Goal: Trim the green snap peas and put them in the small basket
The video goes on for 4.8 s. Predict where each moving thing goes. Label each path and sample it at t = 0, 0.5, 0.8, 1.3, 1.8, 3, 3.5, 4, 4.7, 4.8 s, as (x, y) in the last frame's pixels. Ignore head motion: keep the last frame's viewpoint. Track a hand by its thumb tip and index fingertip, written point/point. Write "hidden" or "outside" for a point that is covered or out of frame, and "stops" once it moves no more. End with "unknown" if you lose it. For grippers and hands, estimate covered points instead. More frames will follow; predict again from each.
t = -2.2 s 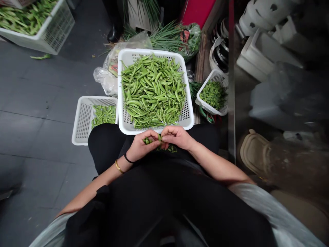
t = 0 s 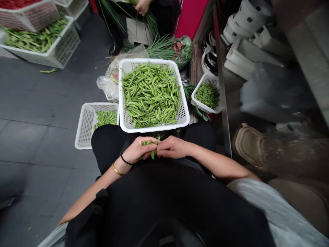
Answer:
bunch of green snap peas: (147, 143) (146, 147) (136, 141) (133, 141) (133, 141) (146, 154) (143, 153) (148, 157) (140, 144) (141, 143)
green snap pea pod: hidden hidden hidden hidden (170, 140) (153, 151) (151, 147) (149, 156) (152, 141) (153, 141)
left hand: (157, 146)/(160, 144) (158, 152)/(157, 152) (146, 139)/(147, 140) (137, 133)/(139, 131) (138, 134)/(139, 130) (155, 147)/(158, 151) (153, 143)/(155, 146) (157, 152)/(157, 154) (149, 136)/(149, 136) (149, 137)/(150, 137)
right hand: (160, 150)/(162, 155) (159, 150)/(161, 151) (162, 143)/(162, 149) (156, 119)/(161, 118) (175, 134)/(176, 134) (157, 143)/(160, 146) (163, 141)/(164, 142) (157, 154)/(161, 156) (165, 149)/(165, 142) (161, 147)/(160, 144)

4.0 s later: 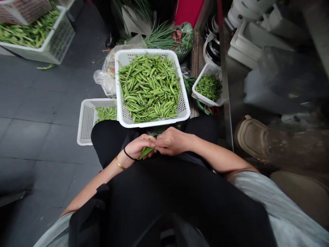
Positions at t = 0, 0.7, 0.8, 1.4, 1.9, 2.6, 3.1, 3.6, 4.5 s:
bunch of green snap peas: (146, 151) (138, 138) (139, 138) (140, 136) (134, 136) (135, 142) (140, 141) (144, 144) (144, 147)
green snap pea pod: (148, 150) (150, 134) (152, 135) (150, 136) hidden hidden hidden hidden hidden
green snap pea pod: hidden hidden hidden hidden hidden hidden (151, 134) (147, 141) (148, 146)
left hand: (156, 145)/(156, 148) (146, 130)/(147, 130) (147, 131)/(148, 131) (146, 129)/(147, 130) (139, 130)/(140, 124) (144, 131)/(142, 134) (148, 128)/(149, 128) (151, 133)/(153, 137) (151, 151)/(150, 144)
right hand: (156, 148)/(160, 149) (164, 143)/(164, 136) (159, 141)/(159, 138) (163, 137)/(164, 142) (150, 118)/(152, 118) (147, 117)/(147, 115) (157, 138)/(157, 138) (151, 131)/(154, 133) (159, 147)/(163, 147)

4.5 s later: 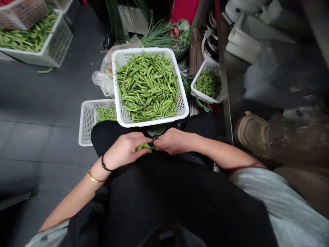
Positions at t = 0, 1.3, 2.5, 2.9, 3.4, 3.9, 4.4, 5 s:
bunch of green snap peas: (143, 147) (127, 136) (139, 141) (136, 138) (141, 143) (133, 141) (141, 143) (142, 140)
green snap pea pod: hidden hidden (147, 134) (147, 132) (147, 145) hidden hidden hidden
left hand: (149, 151)/(149, 144) (134, 123)/(133, 125) (146, 128)/(147, 131) (144, 131)/(145, 129) (148, 137)/(148, 137) (140, 131)/(141, 129) (150, 134)/(148, 134) (146, 127)/(146, 129)
right hand: (158, 147)/(162, 147) (149, 118)/(152, 119) (159, 125)/(160, 129) (154, 135)/(156, 135) (155, 135)/(154, 138) (146, 113)/(145, 111) (146, 112)/(144, 109) (150, 134)/(145, 131)

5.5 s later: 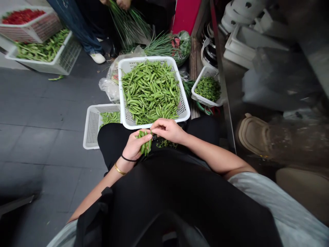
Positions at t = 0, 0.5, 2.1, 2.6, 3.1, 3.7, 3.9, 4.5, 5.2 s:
bunch of green snap peas: (145, 145) (137, 139) hidden hidden hidden hidden hidden hidden hidden
green snap pea pod: (149, 141) (147, 132) hidden hidden hidden hidden hidden hidden hidden
green snap pea pod: hidden hidden hidden (157, 115) (154, 129) (148, 146) (149, 144) (143, 130) hidden
left hand: (153, 135)/(150, 135) (144, 129)/(141, 130) (81, 106)/(84, 112) (147, 128)/(151, 128) (152, 125)/(152, 126) (151, 142)/(154, 142) (151, 142)/(155, 142) (142, 127)/(147, 127) (131, 124)/(131, 128)
right hand: (153, 130)/(153, 130) (165, 123)/(166, 127) (158, 121)/(158, 118) (158, 114)/(162, 117) (160, 131)/(162, 132) (179, 122)/(180, 126) (171, 130)/(170, 124) (160, 129)/(160, 134) (153, 119)/(154, 120)

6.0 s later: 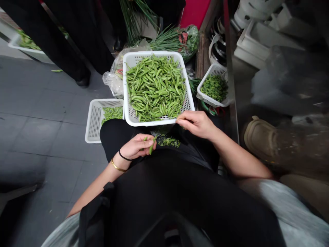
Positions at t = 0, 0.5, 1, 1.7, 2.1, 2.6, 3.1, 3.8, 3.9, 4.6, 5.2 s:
small handful of green snap peas: (150, 145) (152, 138) (128, 131) (141, 125) (145, 137) (135, 133) (144, 135) (136, 134) (135, 133) (146, 133) (134, 131)
green snap pea pod: hidden hidden hidden (150, 121) (152, 140) (148, 133) (154, 127) hidden hidden hidden hidden
green snap pea pod: hidden hidden hidden hidden hidden hidden hidden hidden hidden (159, 143) (155, 129)
left hand: (155, 142)/(152, 150) (160, 139)/(160, 143) (125, 122)/(137, 126) (148, 121)/(152, 126) (154, 133)/(157, 139) (146, 129)/(149, 129) (153, 130)/(155, 133) (140, 126)/(142, 130) (142, 127)/(144, 129) (157, 134)/(158, 137) (147, 126)/(149, 128)
right hand: (175, 126)/(173, 125) (161, 134)/(162, 138) (173, 126)/(171, 126) (155, 122)/(153, 123) (158, 131)/(158, 131) (169, 127)/(170, 129) (160, 126)/(160, 134) (160, 116)/(160, 114) (159, 114)/(159, 114) (159, 129)/(161, 132) (180, 125)/(181, 128)

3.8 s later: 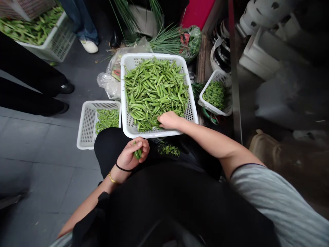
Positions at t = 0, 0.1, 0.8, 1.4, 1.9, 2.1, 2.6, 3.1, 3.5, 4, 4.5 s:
small handful of green snap peas: (138, 152) (137, 151) (149, 154) (136, 151) (151, 162) (148, 153) (138, 152) (145, 142) (155, 162) (145, 149) (157, 158)
green snap pea pod: hidden hidden (164, 164) (159, 148) (165, 157) hidden hidden hidden hidden hidden hidden
green snap pea pod: hidden hidden hidden hidden hidden hidden hidden (158, 142) (161, 151) (161, 150) (162, 153)
left hand: (142, 143)/(145, 147) (144, 144)/(146, 146) (162, 156)/(163, 156) (151, 145)/(152, 146) (164, 163)/(162, 163) (157, 152)/(152, 156) (148, 147)/(145, 146) (156, 142)/(158, 142) (165, 156)/(164, 160) (157, 150)/(155, 146) (169, 162)/(167, 163)
right hand: (161, 125)/(162, 123) (160, 122)/(160, 122) (164, 149)/(165, 151) (188, 145)/(188, 148) (165, 150)/(167, 153) (164, 152)/(166, 153) (152, 128)/(154, 126) (164, 144)/(167, 147) (165, 146)/(168, 148) (176, 152)/(174, 143) (165, 154)/(167, 157)

